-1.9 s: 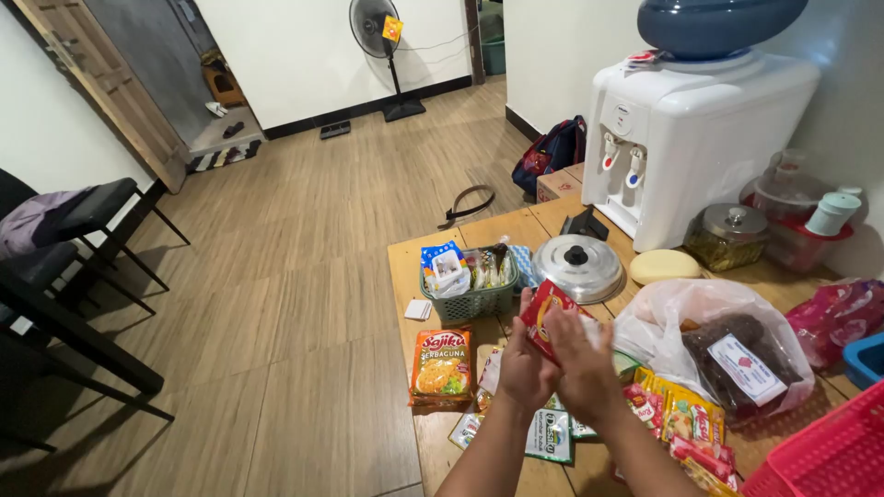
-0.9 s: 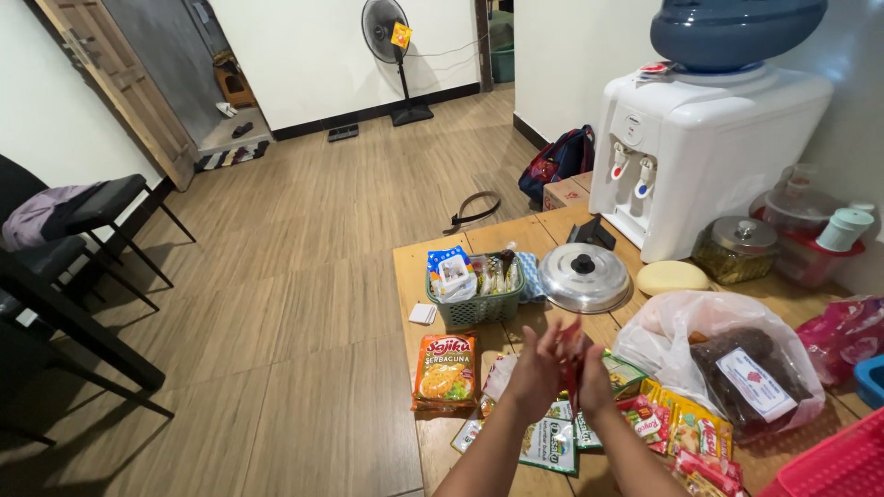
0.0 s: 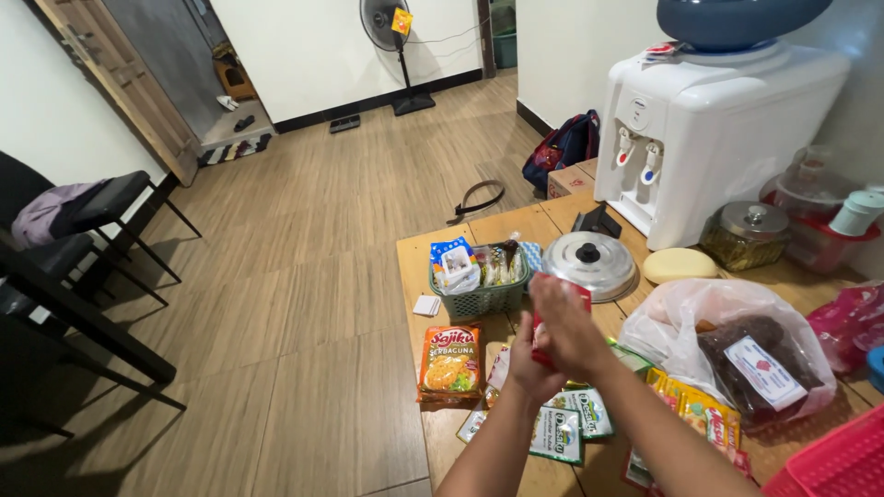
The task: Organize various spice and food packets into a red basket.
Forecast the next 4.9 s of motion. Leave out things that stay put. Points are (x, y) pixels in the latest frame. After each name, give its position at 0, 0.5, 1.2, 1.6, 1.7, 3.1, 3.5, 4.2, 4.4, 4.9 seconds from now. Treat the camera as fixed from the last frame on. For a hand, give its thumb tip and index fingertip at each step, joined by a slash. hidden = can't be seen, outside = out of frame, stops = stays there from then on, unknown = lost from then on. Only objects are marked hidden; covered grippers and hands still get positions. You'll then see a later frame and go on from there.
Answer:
red Dapurasa seasoning packet: (559, 320) (474, 325) (457, 331) (473, 330) (524, 307) (542, 371) stops
orange Sajiku packet: (450, 362) (450, 362) (450, 362) (450, 362) (450, 362) (458, 350) (487, 321) (488, 314) (505, 326) (624, 375)
orange Sajiku packet: (449, 398) hidden hidden hidden hidden hidden (524, 318) (517, 308) (542, 321) hidden
left hand: (524, 312)/(551, 326) (455, 324)/(482, 311) (430, 348)/(428, 337) (447, 343)/(452, 335) (484, 351)/(489, 345) (458, 350)/(451, 348) (479, 321)/(483, 308) (483, 319)/(499, 300) (491, 319)/(502, 297) (583, 364)/(589, 349)
right hand: (536, 339)/(538, 280) (532, 359)/(527, 352) (484, 349)/(483, 350) (509, 345)/(505, 347) (542, 332)/(537, 335) (510, 479)/(514, 419) (543, 429)/(559, 391) (544, 438)/(560, 379) (594, 361)/(595, 344) (637, 349)/(609, 336)

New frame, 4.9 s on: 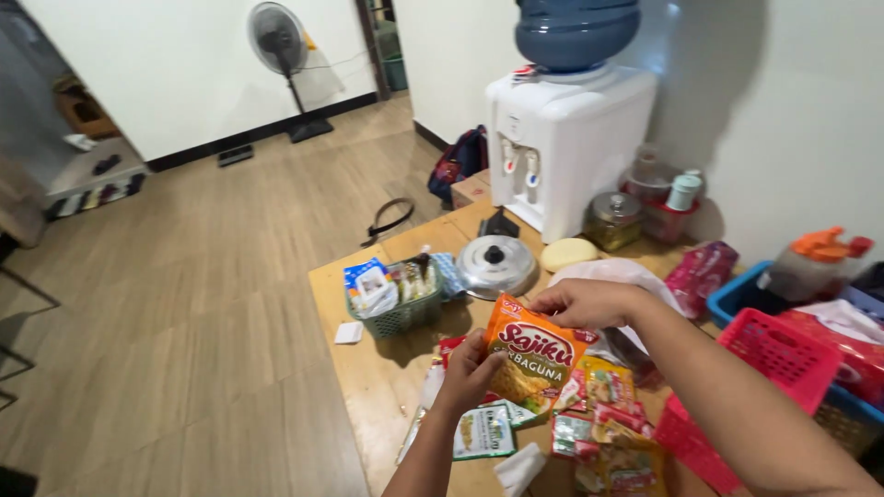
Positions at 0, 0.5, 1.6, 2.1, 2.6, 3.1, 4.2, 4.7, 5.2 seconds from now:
red Dapurasa seasoning packet: (454, 353) (454, 353) (454, 353) (454, 353) (454, 353) (454, 353) (542, 343) (426, 351) (426, 351)
orange Sajiku packet: (532, 358) (597, 334) (287, 367) (244, 382) (269, 375) (290, 383) (370, 383) (370, 386) (352, 366)
red plastic basket: (753, 387) (778, 420) (405, 388) (397, 390) (415, 382) (402, 387) (402, 387) (402, 387) (456, 362)
white and green Desaku packet: (482, 432) (482, 432) (482, 432) (482, 432) (482, 432) (482, 432) (553, 412) (542, 408) (542, 408)
white and green Desaku packet: (514, 411) (514, 411) (514, 411) (514, 411) (514, 411) (514, 411) (600, 397) stops
green seasoning packet: (527, 353) (527, 353) (527, 353) (527, 353) (527, 353) (527, 353) (600, 338) (591, 332) (591, 332)
left hand: (503, 356)/(506, 341) (543, 337)/(545, 328) (278, 365)/(276, 354) (259, 378)/(259, 367) (285, 370)/(287, 361) (290, 377)/(291, 359) (357, 383)/(365, 365) (369, 378)/(376, 358) (354, 361)/(361, 342)
right hand: (544, 332)/(520, 325) (642, 412)/(650, 392) (376, 427)/(384, 409) (370, 419)/(380, 402) (387, 417)/(392, 417) (436, 349)/(441, 348) (517, 362)/(518, 339) (494, 361)/(503, 323) (494, 397)/(485, 365)

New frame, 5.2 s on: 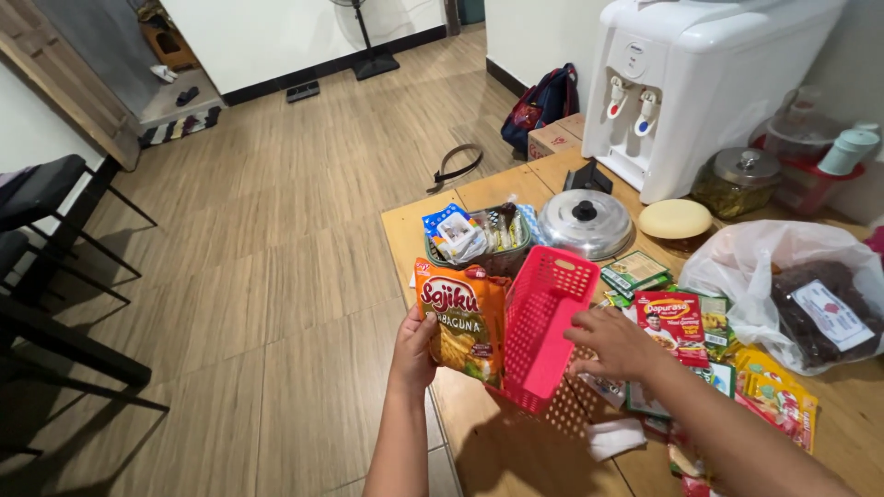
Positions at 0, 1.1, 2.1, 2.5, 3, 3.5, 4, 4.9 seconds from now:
orange Sajiku packet: (460, 322) (512, 333) (527, 263) (549, 259) (552, 270) (545, 276) (523, 253) (523, 253)
orange Sajiku packet: hidden hidden (402, 287) (406, 284) (415, 285) (446, 300) (490, 307) (540, 291)
left hand: (434, 313)/(441, 296) (486, 322)/(490, 314) (391, 302)/(392, 294) (393, 300)/(394, 290) (401, 300)/(402, 290) (433, 311)/(434, 302) (486, 317)/(489, 307) (501, 347)/(497, 335)
right hand: (574, 369)/(566, 334) (533, 297)/(522, 285) (536, 240)/(558, 240) (558, 232)/(581, 234) (563, 253)/(574, 251) (558, 247)/(573, 241) (496, 280)/(513, 272) (537, 272)/(547, 267)

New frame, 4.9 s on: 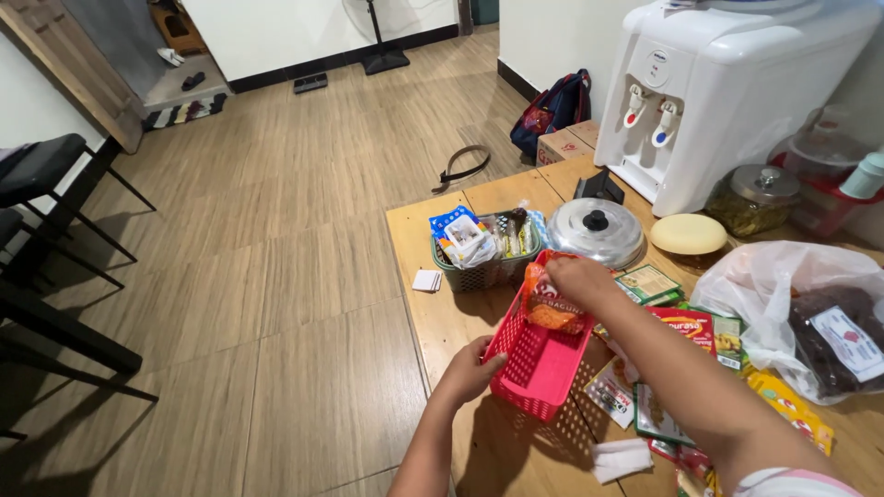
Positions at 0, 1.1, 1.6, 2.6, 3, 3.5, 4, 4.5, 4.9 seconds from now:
red Dapurasa seasoning packet: (684, 335) (684, 335) (684, 335) (680, 353) (604, 263) (565, 304) (560, 297) (526, 345) (519, 353)
orange Sajiku packet: (557, 301) (600, 278) (617, 279) (626, 282) (626, 282) (626, 282) (626, 282) (611, 267) (574, 258)
red plastic basket: (543, 342) (531, 328) (531, 328) (546, 332) (549, 333) (546, 329) (537, 324) (541, 326) (539, 316)
left hand: (505, 353)/(501, 341) (541, 284)/(539, 295) (547, 284)/(570, 288) (502, 321)/(490, 318) (506, 317)/(494, 317) (501, 317)/(495, 318) (487, 307)/(487, 309) (505, 302)/(502, 298) (494, 298)/(485, 312)
right hand: (545, 278)/(556, 274) (563, 270)/(573, 275) (568, 264)/(582, 258) (678, 318)/(682, 311) (626, 243)/(631, 242) (567, 292)/(573, 284) (583, 294)/(589, 284) (554, 303)/(552, 291) (501, 350)/(505, 344)

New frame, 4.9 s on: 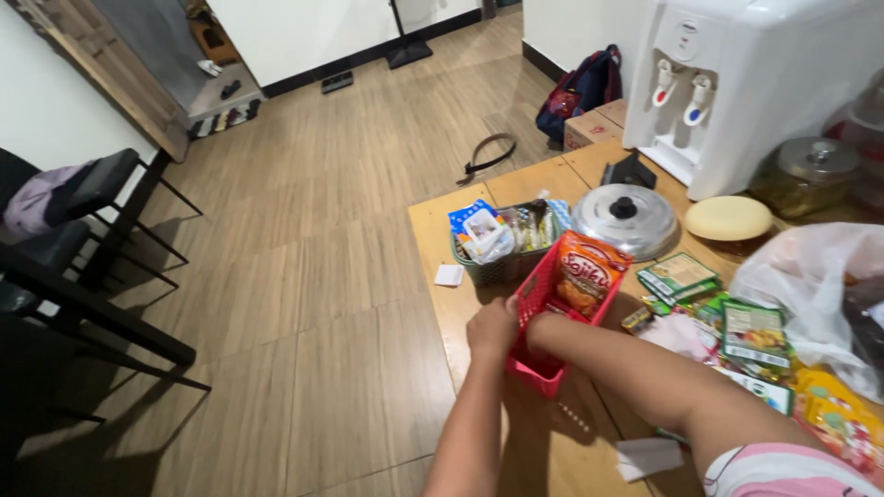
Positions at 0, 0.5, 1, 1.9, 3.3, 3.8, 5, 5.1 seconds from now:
red Dapurasa seasoning packet: (541, 351) (559, 322) (575, 293) (611, 278) (575, 276) (579, 288) stops
red plastic basket: (559, 315) (553, 311) (555, 336) (555, 336) (554, 314) (553, 315) (561, 323) (561, 323)
crumpled white tissue: (680, 335) (680, 335) (680, 335) (680, 335) hidden (651, 346) outside outside
left hand: (513, 296)/(505, 309) (508, 292)/(498, 307) (489, 286)/(513, 259) (610, 241)/(593, 255) (508, 300)/(506, 302) (518, 291)/(504, 278) (781, 272)/(781, 276) (825, 272)/(825, 279)
right hand: (522, 348)/(527, 342) (508, 341)/(515, 340) (610, 273)/(603, 265) (619, 289)/(613, 282) (593, 256)/(590, 252) (630, 355)/(654, 333) outside/(875, 296) outside/(841, 287)

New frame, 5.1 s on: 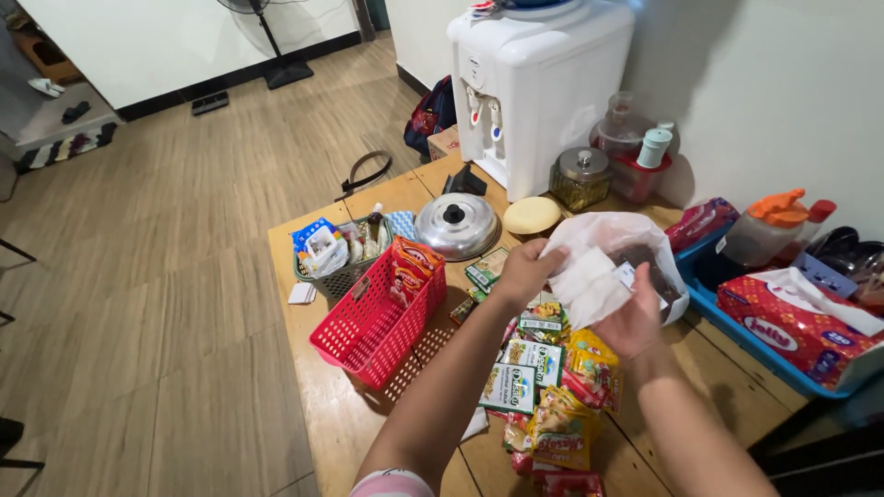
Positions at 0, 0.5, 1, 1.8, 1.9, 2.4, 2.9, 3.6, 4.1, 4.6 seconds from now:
crumpled white tissue: (588, 284) (568, 292) (574, 287) (534, 301) (535, 305) (531, 316) (589, 299) (676, 332) stops
folded white tissue: (475, 422) (475, 422) (475, 422) (475, 422) (475, 422) (482, 392) (488, 329) (531, 311) (543, 300) (540, 296)
left hand: (563, 247)/(569, 252) (558, 256)/(555, 263) (565, 303)/(562, 294) (485, 289)/(488, 298) (494, 346)/(486, 353) (480, 380)/(480, 383) (475, 324)/(494, 328) (531, 309)/(536, 306) (528, 282)/(537, 289) (512, 270)/(509, 288)
right hand: (645, 261)/(584, 257) (610, 275)/(562, 263) (622, 271)/(559, 266) (555, 305)/(541, 296) (553, 307)/(536, 297) (548, 318)/(534, 309) (603, 289)/(594, 276) (567, 302)/(552, 323) (556, 293)/(550, 285) (569, 303)/(569, 298)

